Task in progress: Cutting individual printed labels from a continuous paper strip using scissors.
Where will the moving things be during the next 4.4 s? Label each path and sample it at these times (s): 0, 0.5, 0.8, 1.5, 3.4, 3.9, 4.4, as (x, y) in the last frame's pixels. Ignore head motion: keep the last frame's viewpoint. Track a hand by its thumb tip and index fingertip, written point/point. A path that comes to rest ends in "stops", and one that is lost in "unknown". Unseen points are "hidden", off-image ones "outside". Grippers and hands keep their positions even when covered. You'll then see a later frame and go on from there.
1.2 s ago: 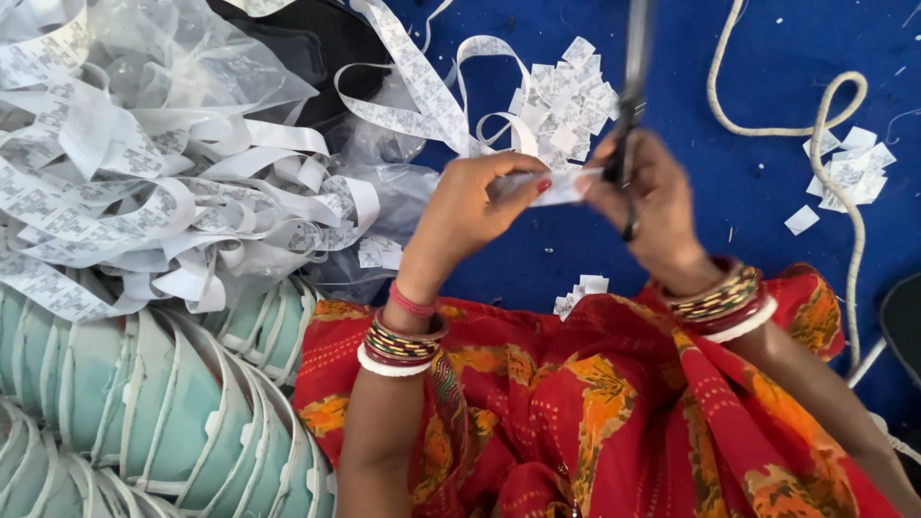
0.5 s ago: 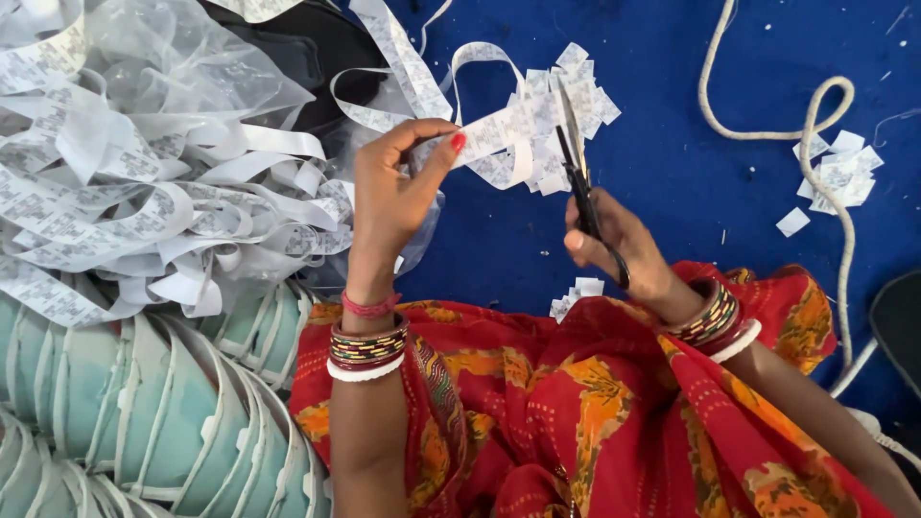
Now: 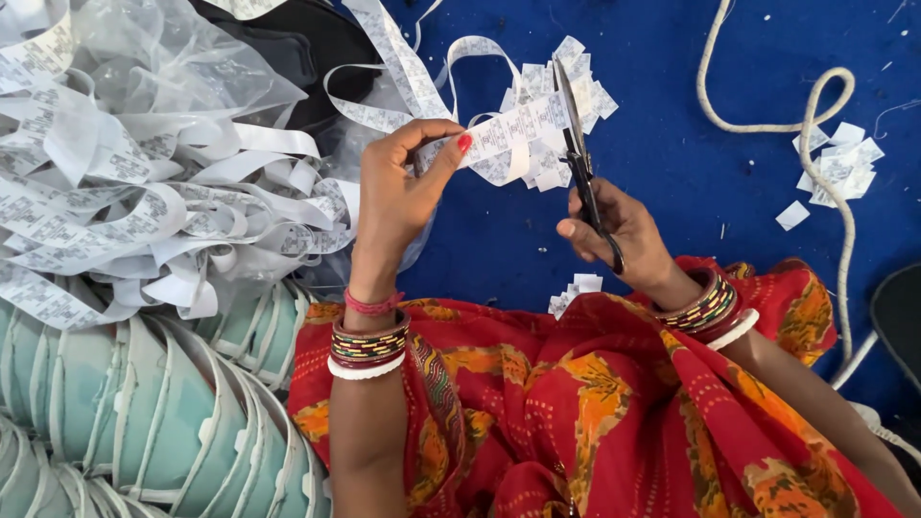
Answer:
black-handled scissors: (580, 164) (562, 193) (559, 173) (548, 193) hidden (795, 43) (786, 63)
white printed label strip: (504, 132) (496, 132) (505, 139) (508, 145) hidden (529, 172) (609, 150)
left hand: (464, 143)/(462, 135) (464, 138)/(461, 131) (474, 144)/(472, 136) (486, 147)/(483, 137) unknown
right hand: (564, 226)/(574, 212) (550, 251)/(554, 236) (545, 235)/(555, 221) (539, 251)/(543, 235) unknown

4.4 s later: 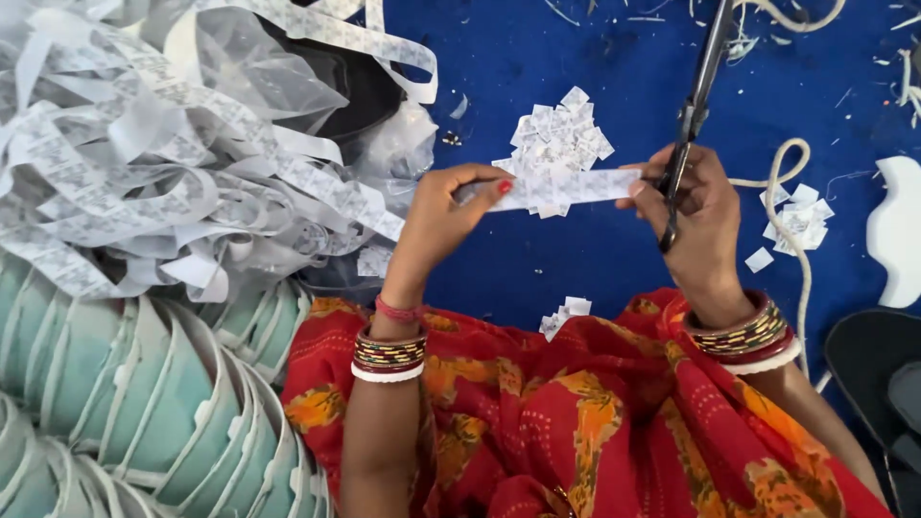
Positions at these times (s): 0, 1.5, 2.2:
black-handled scissors: (689, 127) (577, 192) (586, 216)
white printed label strip: (558, 189) (511, 162) (502, 154)
left hand: (502, 187)/(509, 181) (469, 168)/(471, 160) (458, 163)/(463, 160)
right hand: (636, 189)/(656, 166) (572, 241)/(568, 236) (571, 265)/(573, 258)

